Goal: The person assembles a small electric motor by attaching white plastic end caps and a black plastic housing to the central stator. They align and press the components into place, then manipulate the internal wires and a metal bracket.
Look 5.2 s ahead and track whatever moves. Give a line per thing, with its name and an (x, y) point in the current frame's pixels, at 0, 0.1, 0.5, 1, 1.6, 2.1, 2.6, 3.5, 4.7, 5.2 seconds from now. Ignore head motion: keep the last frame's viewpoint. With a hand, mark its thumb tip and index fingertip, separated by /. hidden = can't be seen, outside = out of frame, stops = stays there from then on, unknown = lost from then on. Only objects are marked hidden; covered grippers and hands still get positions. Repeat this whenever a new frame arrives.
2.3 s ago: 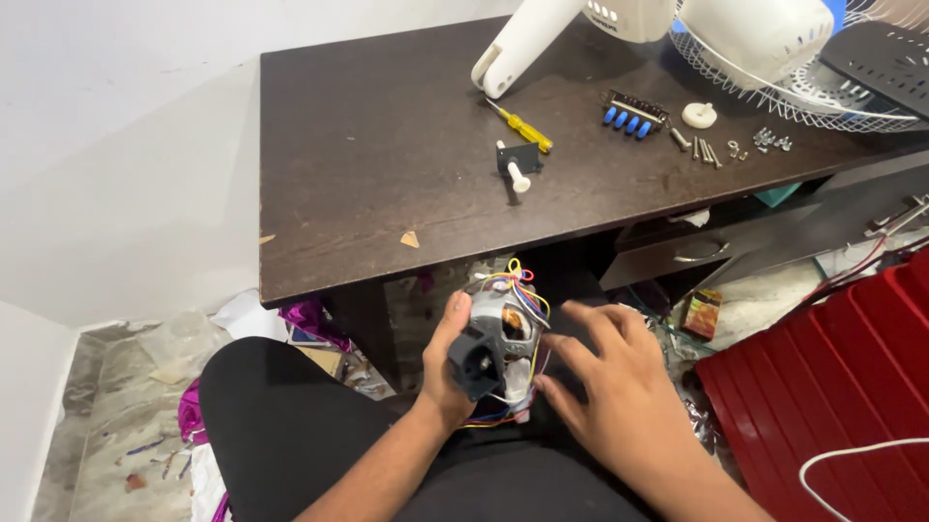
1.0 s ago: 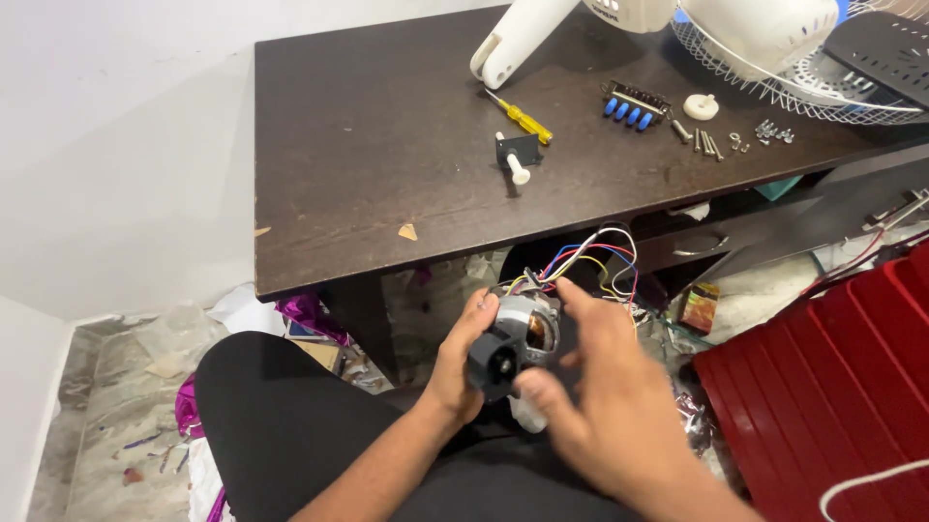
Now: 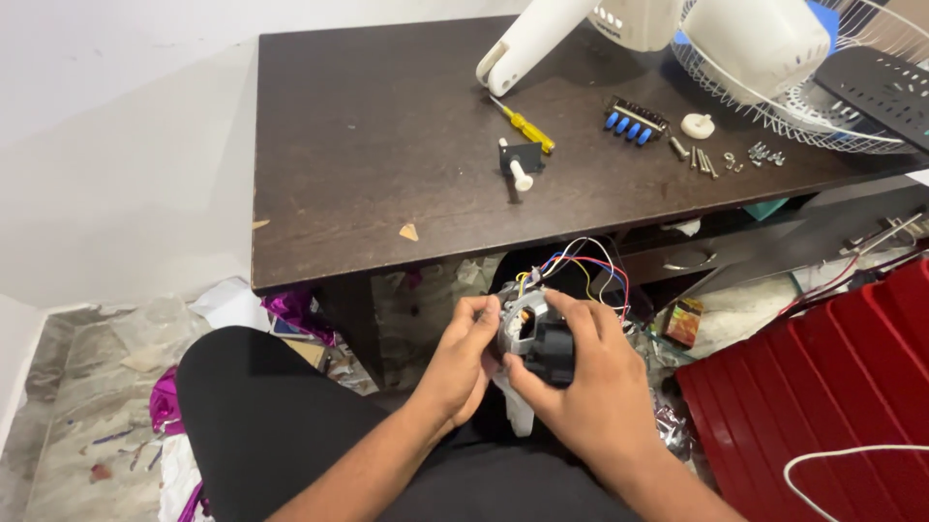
electric motor with coloured wires: (508, 328) (507, 330) (509, 337) (512, 329) (509, 336) (507, 345) (488, 356) (488, 350) (516, 351) (517, 349)
grey metal motor end cap: (525, 322) (528, 323) (527, 331) (531, 327) (529, 336) (523, 343) (503, 353) (509, 353) (547, 372) (547, 372)
left hand: (490, 303)/(502, 306) (493, 300)/(501, 293) (494, 302)/(520, 285) (496, 302)/(518, 286) (496, 302)/(521, 287) (494, 303)/(521, 291) (496, 307)/(503, 312) (489, 296)/(504, 307) (538, 416)/(539, 313) (536, 411)/(539, 315)
right hand: (513, 364)/(554, 292) (520, 364)/(554, 294) (523, 366)/(553, 300) (522, 360)/(559, 302) (530, 380)/(539, 312) (541, 390)/(518, 343) (543, 404)/(488, 369) (554, 406)/(503, 365) (597, 403)/(612, 381) (617, 336)/(615, 309)

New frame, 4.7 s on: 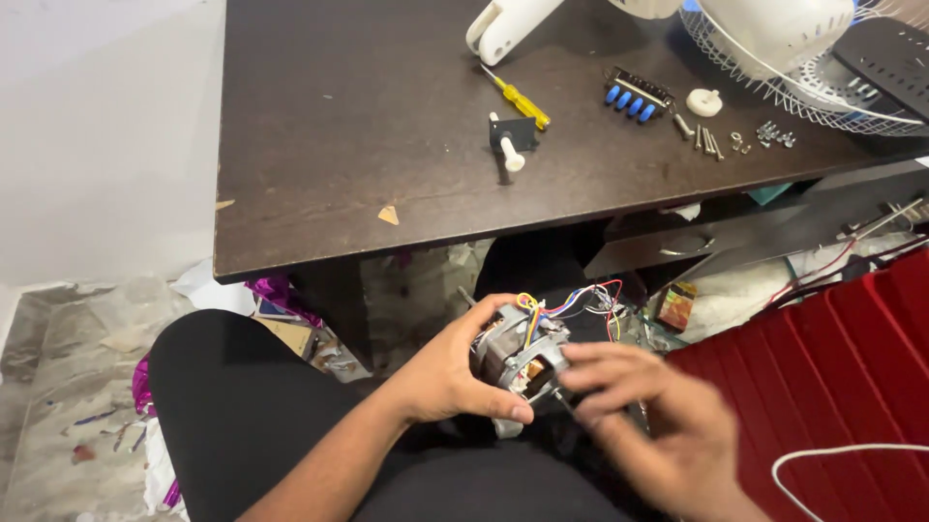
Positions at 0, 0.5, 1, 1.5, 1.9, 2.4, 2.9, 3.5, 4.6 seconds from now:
electric motor with coloured wires: (504, 348) (506, 346) (508, 359) (521, 345) (533, 340) (528, 344) (517, 334) (529, 356) (537, 341)
grey metal motor end cap: (536, 371) (535, 371) (540, 385) (549, 383) (556, 374) (561, 371) (600, 386) (611, 424) (693, 436)
left hand: (525, 419)/(529, 307) (523, 414)/(529, 309) (520, 422)/(535, 320) (528, 384)/(539, 316) (532, 371)/(534, 314) (531, 371)/(528, 310) (523, 362)/(518, 302) (534, 409)/(534, 317) (545, 365)/(535, 319)
right hand: (588, 408)/(605, 386) (610, 333)/(609, 305) (550, 360)/(521, 330) (560, 356)/(561, 337) (599, 333)/(609, 303) (531, 401)/(590, 314) (581, 413)/(615, 346) (613, 422)/(618, 302) (742, 430)/(677, 372)

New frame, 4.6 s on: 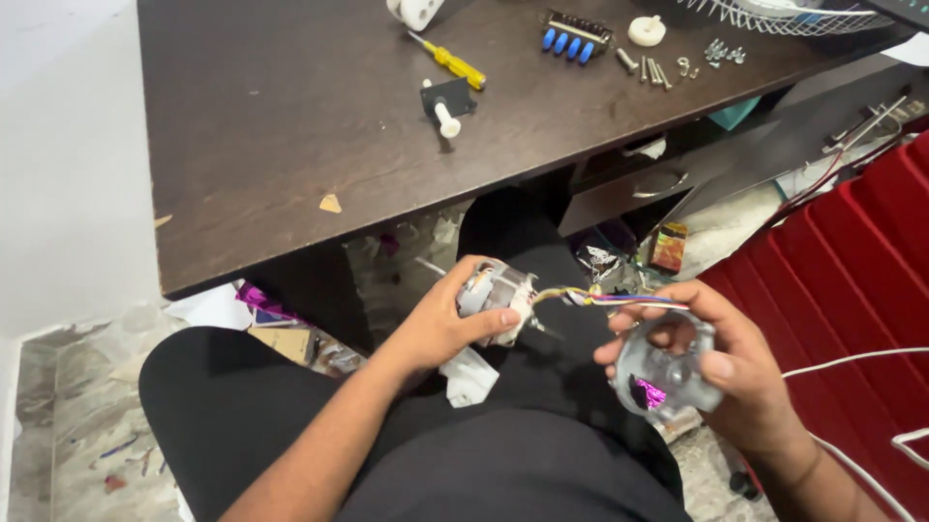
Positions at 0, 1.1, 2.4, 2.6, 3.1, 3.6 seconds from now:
electric motor with coloured wires: (495, 297) (553, 332) stops
grey metal motor end cap: (665, 365) (676, 379) (615, 311) (612, 311) (615, 298) (617, 278)
left hand: (515, 321)/(504, 276) (609, 352)/(618, 309) (610, 343)/(609, 327) (605, 340)/(604, 326) (606, 331)/(612, 290) (593, 333)/(609, 261)
right hand: (708, 351)/(646, 304) (670, 376)/(672, 351) (641, 341)/(640, 306) (638, 344)/(640, 306) (634, 337)/(640, 310) (603, 313)/(614, 291)

